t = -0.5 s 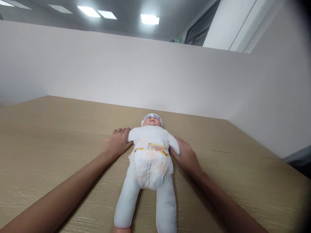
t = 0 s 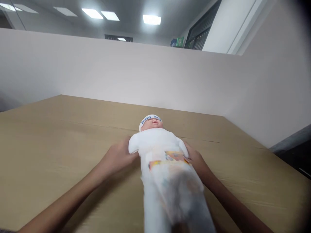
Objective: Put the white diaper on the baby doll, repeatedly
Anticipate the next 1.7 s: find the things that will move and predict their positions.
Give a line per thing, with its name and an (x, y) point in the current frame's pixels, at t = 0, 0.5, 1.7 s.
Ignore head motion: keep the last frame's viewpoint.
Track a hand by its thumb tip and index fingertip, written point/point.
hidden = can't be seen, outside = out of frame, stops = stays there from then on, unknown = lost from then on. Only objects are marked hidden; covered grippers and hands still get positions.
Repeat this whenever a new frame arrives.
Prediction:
white diaper: (174, 184) outside outside
left hand: (140, 151)/(137, 147) outside unknown
right hand: (176, 152)/(174, 146) outside outside

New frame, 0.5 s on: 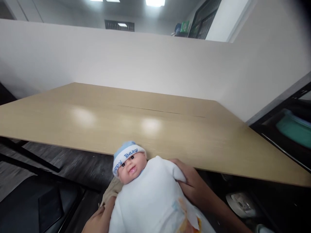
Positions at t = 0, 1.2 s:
baby doll in white outfit: (153, 204) (143, 218)
white diaper: (189, 220) (170, 227)
left hand: (131, 211)/(133, 194) (154, 226)/(152, 223)
right hand: (175, 178)/(163, 162) (168, 192)/(171, 203)

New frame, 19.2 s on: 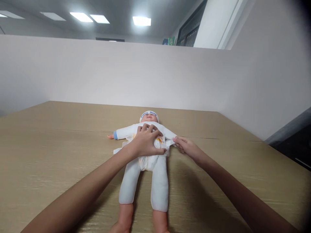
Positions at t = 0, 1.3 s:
left hand: (166, 151)/(163, 137) (122, 147)/(116, 150)
right hand: (171, 138)/(177, 145) (134, 142)/(134, 139)

